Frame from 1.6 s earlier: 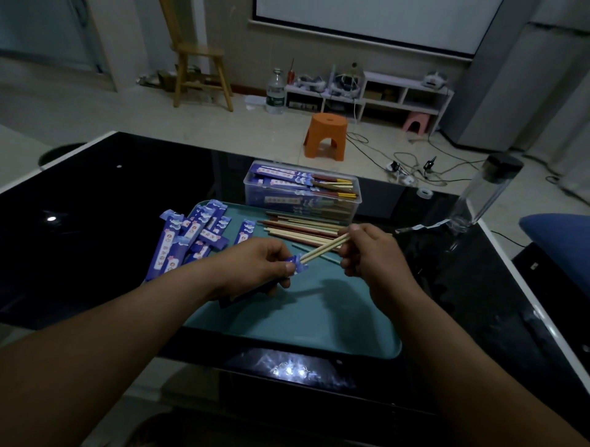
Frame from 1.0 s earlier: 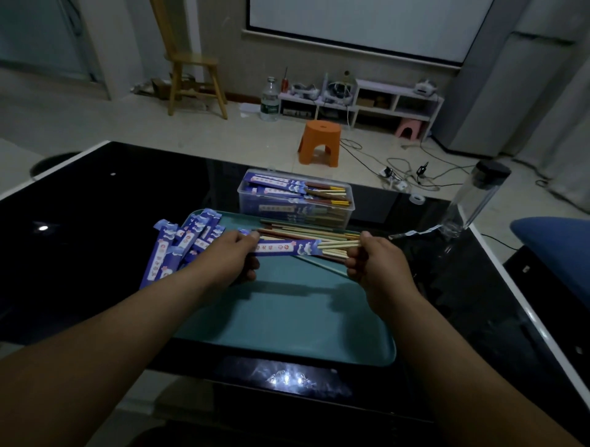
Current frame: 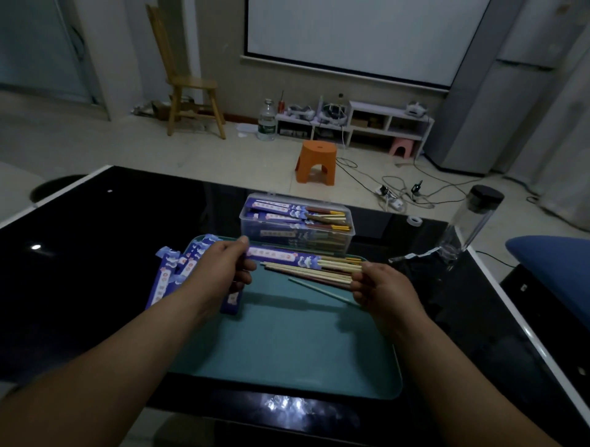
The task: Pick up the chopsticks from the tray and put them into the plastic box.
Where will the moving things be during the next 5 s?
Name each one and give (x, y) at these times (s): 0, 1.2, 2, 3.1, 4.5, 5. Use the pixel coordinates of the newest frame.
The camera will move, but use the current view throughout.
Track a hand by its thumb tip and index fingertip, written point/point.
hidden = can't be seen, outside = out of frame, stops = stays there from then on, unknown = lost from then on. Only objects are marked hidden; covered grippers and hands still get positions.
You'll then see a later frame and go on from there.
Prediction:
pair of light wooden chopsticks: (319, 264) (307, 222) stops
blue paper chopstick sleeve: (279, 257) (274, 218) stops
pair of light wooden chopsticks: (309, 273) (309, 273) (309, 273) (296, 302) (299, 307) (307, 308)
left hand: (246, 238)/(248, 251) (243, 232)/(249, 242) (274, 292)/(274, 265) (255, 302)/(257, 284) (244, 290)/(242, 278) (276, 294)/(275, 267)
right hand: (361, 265)/(358, 266) (339, 227)/(336, 227) (333, 289)/(326, 274) (310, 303)/(314, 292) (312, 301)/(315, 301) (317, 305)/(318, 304)

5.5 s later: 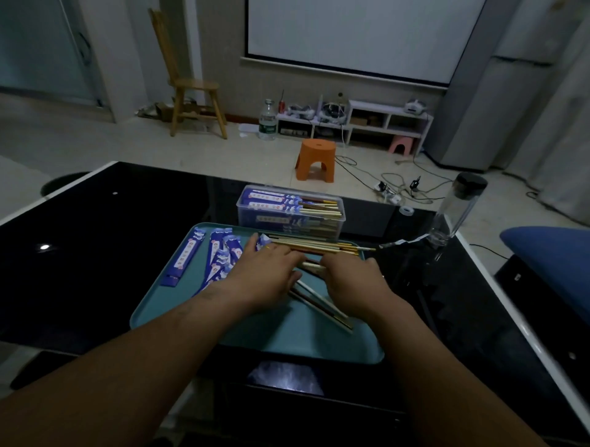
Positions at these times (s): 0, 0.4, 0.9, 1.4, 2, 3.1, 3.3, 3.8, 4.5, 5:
pair of light wooden chopsticks: (319, 267) (307, 254) (322, 246) (305, 242) (314, 236) (334, 248) (353, 242) (349, 235) (313, 256) (292, 269)
blue paper chopstick sleeve: hidden hidden hidden (231, 302) (242, 299) (257, 278) (254, 276) (256, 280) (242, 303) (240, 303)
left hand: (302, 268)/(306, 256) (269, 268)/(260, 276) (272, 278)/(274, 287) (234, 282)/(220, 270) (254, 301)/(242, 290) (281, 277)/(278, 288) (282, 268)/(276, 273) (282, 281)/(279, 272) (273, 277)/(270, 286) (272, 278)/(269, 286)
right hand: (322, 267)/(323, 272) (315, 254)/(317, 248) (316, 235)/(308, 252) (283, 257)/(292, 271) (293, 254)/(298, 270) (307, 245)/(304, 258) (323, 240)/(316, 256) (325, 224)/(316, 246) (322, 228)/(306, 251) (338, 228)/(326, 240)

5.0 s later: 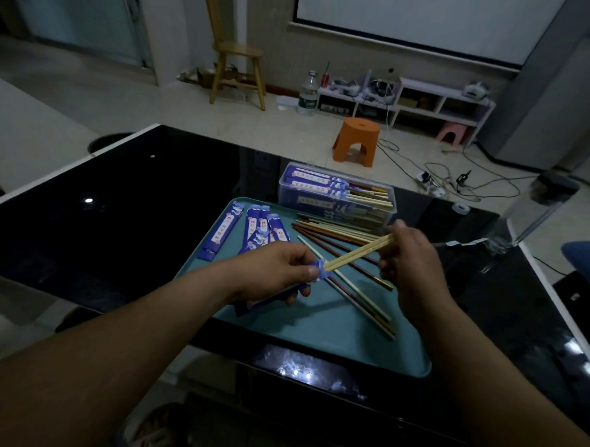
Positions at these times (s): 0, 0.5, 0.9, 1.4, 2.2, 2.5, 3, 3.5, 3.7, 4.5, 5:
pair of light wooden chopsticks: (339, 262) (324, 271) (321, 275) (342, 261) (355, 241) (368, 231) (360, 173) (353, 183) hidden hidden hidden
blue paper chopstick sleeve: (280, 291) (281, 295) (277, 296) (299, 266) (311, 237) (328, 223) (331, 174) (323, 178) (316, 180) stops
left hand: (316, 268)/(312, 277) (316, 273)/(312, 281) (317, 276)/(313, 283) (307, 277)/(307, 262) (282, 214)/(279, 235) (258, 197)/(269, 212) (266, 198)/(278, 216) (276, 206)/(287, 225) (277, 207)/(288, 226) (277, 205)/(287, 225) (270, 207)/(279, 225)
right hand: (396, 223)/(379, 234) (363, 239)/(351, 250) (357, 246)/(350, 260) (380, 239)/(372, 252) (400, 232)/(388, 241) (408, 228)/(400, 232) (395, 171)/(389, 174) (362, 174)/(373, 169) (317, 187)/(324, 174) (311, 180)/(316, 182) (305, 199)/(316, 182)

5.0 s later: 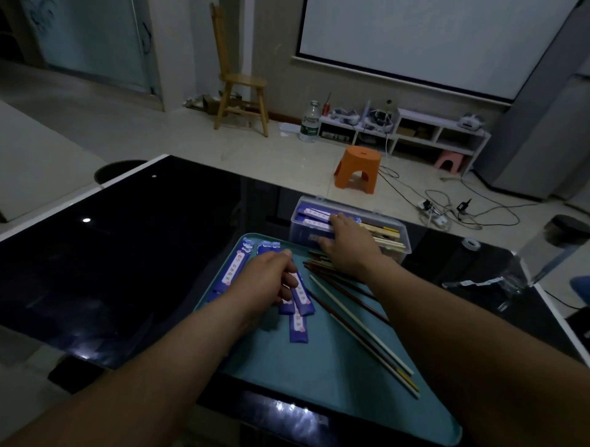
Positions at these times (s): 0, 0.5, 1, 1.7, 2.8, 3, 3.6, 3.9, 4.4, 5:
pair of red-brown chopsticks with gold ends: hidden (352, 308) (352, 308) (367, 326) (390, 307) (384, 285) (391, 277) (382, 288) (390, 295) (408, 292)
blue paper chopstick sleeve: hidden hidden hidden hidden (301, 287) (301, 287) (301, 287) (295, 290) (298, 290) (369, 311)
left hand: (286, 251)/(295, 270) (290, 290)/(291, 288) (320, 312)/(318, 304) (349, 321)/(355, 318) (363, 309)/(359, 305) (353, 296)/(352, 293) (365, 329)/(370, 313) (292, 292)/(280, 285) (296, 302)/(278, 289) (348, 334)/(340, 319)
right hand: (318, 239)/(329, 220) (374, 301)/(373, 312) (376, 339)/(381, 335) (390, 337)/(401, 339) (448, 286)/(436, 290) (475, 277)/(476, 274) (373, 281)/(375, 298) (364, 288)/(365, 308) (372, 290)/(373, 312) (393, 287)/(379, 305)

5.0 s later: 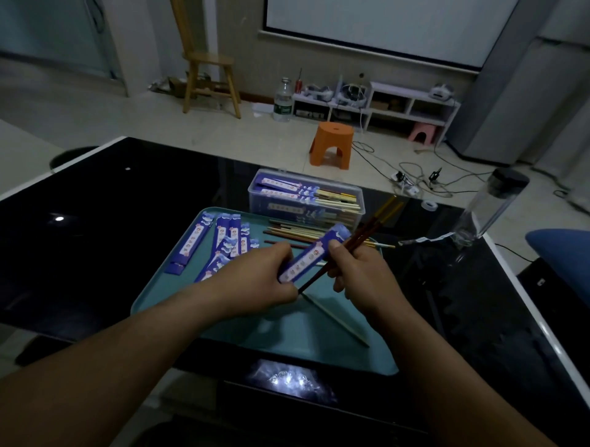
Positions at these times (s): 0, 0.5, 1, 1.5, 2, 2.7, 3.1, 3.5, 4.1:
pair of red-brown chopsticks with gold ends: (351, 244) (356, 241) (338, 250) (390, 228) (378, 226) (332, 253) (310, 271) (303, 275) (323, 245)
blue paper chopstick sleeve: (307, 259) (296, 255) (288, 266) (274, 262) (274, 263) (264, 293) (261, 298) (254, 301) (282, 243)
left hand: (296, 286)/(287, 272) (302, 258)/(276, 271) (310, 272)/(299, 263) (294, 263)/(287, 263) (294, 258)/(293, 260) (302, 266)/(300, 278) (301, 275)/(297, 285) (299, 279)/(295, 289) (266, 228)/(261, 246)
right hand: (335, 239)/(323, 257) (341, 234)/(328, 246) (322, 246)/(315, 263) (383, 214)/(366, 225) (374, 212)/(358, 222) (368, 218)/(358, 231) (355, 238)/(345, 246) (338, 246)/(333, 259) (370, 236)/(358, 243)

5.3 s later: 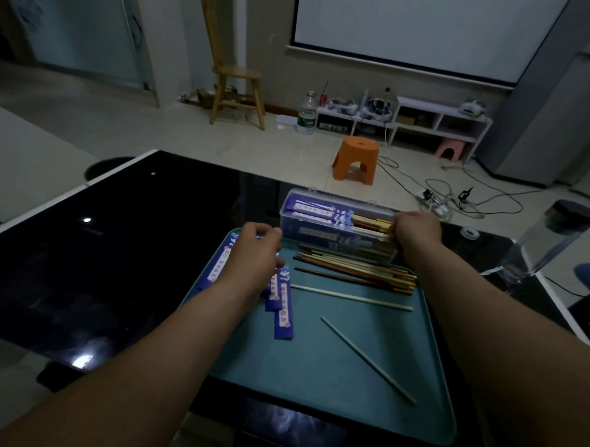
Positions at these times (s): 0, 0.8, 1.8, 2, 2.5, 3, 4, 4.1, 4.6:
pale green chopstick: (368, 359) (368, 359) (368, 359) (368, 359) (355, 334) (347, 326) (350, 342) (354, 335) (375, 317)
left hand: (276, 225)/(274, 225) (278, 224)/(277, 226) (347, 328)/(353, 304) (342, 324)/(344, 317) (325, 319)/(327, 319) (321, 315)/(323, 316) (317, 326)/(317, 327) (316, 326)/(316, 326) (330, 325)/(330, 327)
right hand: (398, 222)/(389, 226) (405, 268)/(397, 268) (377, 287)/(383, 265) (370, 288)/(376, 267) (391, 309)/(382, 308) (371, 298)/(371, 298) (380, 337)/(382, 345) (386, 333)/(386, 340) (377, 299)/(363, 309)

